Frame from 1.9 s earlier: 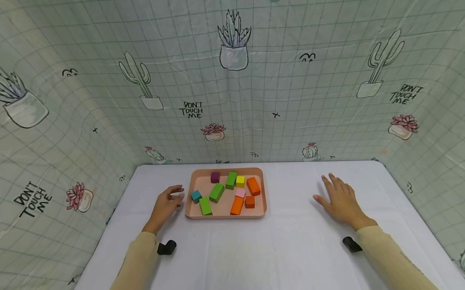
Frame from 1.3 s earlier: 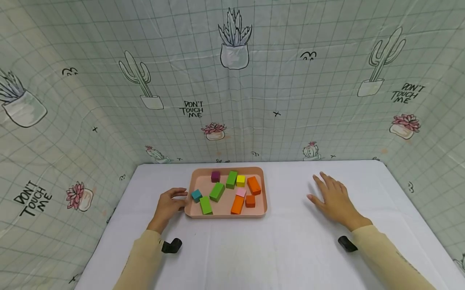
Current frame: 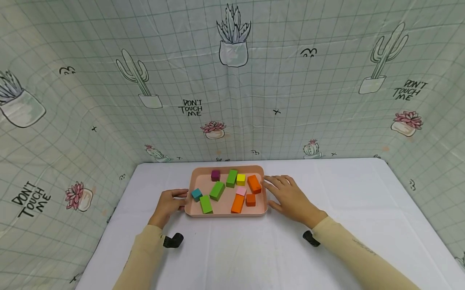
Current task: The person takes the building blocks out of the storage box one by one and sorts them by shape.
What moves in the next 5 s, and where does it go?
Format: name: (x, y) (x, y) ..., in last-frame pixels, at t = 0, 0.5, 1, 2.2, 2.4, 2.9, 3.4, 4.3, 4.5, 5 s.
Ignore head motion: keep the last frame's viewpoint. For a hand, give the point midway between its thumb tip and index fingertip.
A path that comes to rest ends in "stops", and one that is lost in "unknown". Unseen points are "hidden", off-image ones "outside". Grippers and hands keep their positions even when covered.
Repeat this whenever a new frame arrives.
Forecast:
small orange cube: (251, 200) (251, 200) (251, 200) (250, 202) (250, 200) (261, 187) (282, 179) (300, 180) stops
right hand: (265, 192) (256, 194) (250, 199) (251, 201) (252, 198) (262, 187) (282, 179) (300, 179) stops

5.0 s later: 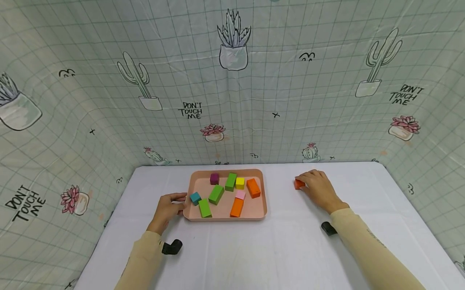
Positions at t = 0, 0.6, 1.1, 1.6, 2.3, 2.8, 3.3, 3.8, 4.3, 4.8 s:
long orange block: (253, 188) (253, 188) (253, 188) (253, 188) (253, 188) (253, 189) (253, 189) (258, 183) (285, 183) (301, 193)
right hand: (300, 182) (299, 181) (281, 176) (265, 181) (256, 187) (253, 189) (253, 189) (257, 182) (285, 182) (301, 192)

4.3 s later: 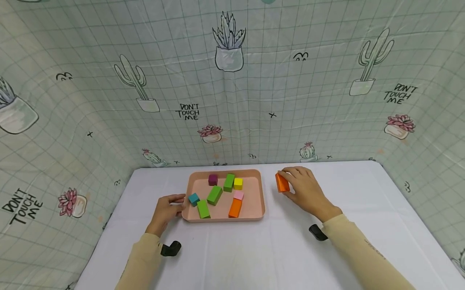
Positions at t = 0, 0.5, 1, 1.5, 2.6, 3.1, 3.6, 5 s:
long orange block: (282, 183) (298, 193) (301, 200) stops
right hand: (282, 182) (299, 192) (301, 198) (301, 201) (291, 195) (265, 194) (250, 193) (245, 197)

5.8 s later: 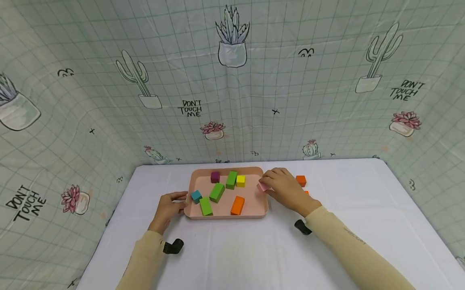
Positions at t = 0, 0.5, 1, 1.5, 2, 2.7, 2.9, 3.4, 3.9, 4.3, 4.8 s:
pink cube: (262, 186) (293, 180) (316, 177) (314, 182) stops
right hand: (264, 187) (294, 180) (316, 178) (315, 182) (313, 181) (311, 180) (310, 177) (290, 174) (267, 178) (257, 180) (251, 180)

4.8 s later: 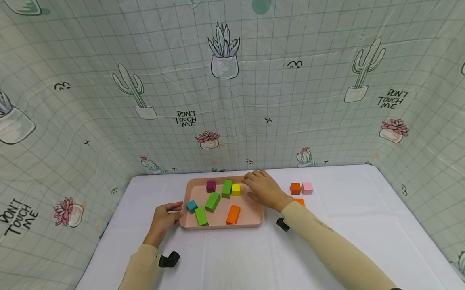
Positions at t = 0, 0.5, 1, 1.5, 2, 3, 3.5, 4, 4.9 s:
yellow cube: (236, 189) (236, 189) (236, 191) (238, 193) (240, 195) (275, 182) (306, 180) (323, 187) (318, 189)
right hand: (246, 188) (241, 187) (237, 191) (238, 193) (241, 193) (276, 183) (307, 182) (322, 187) (318, 187)

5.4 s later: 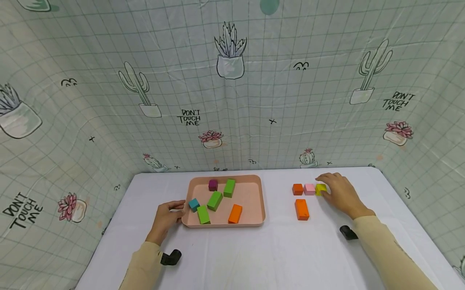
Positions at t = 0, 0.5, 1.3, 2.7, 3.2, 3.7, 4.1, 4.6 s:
right hand: (318, 185) (291, 181) (250, 185) (225, 184) (217, 184) stops

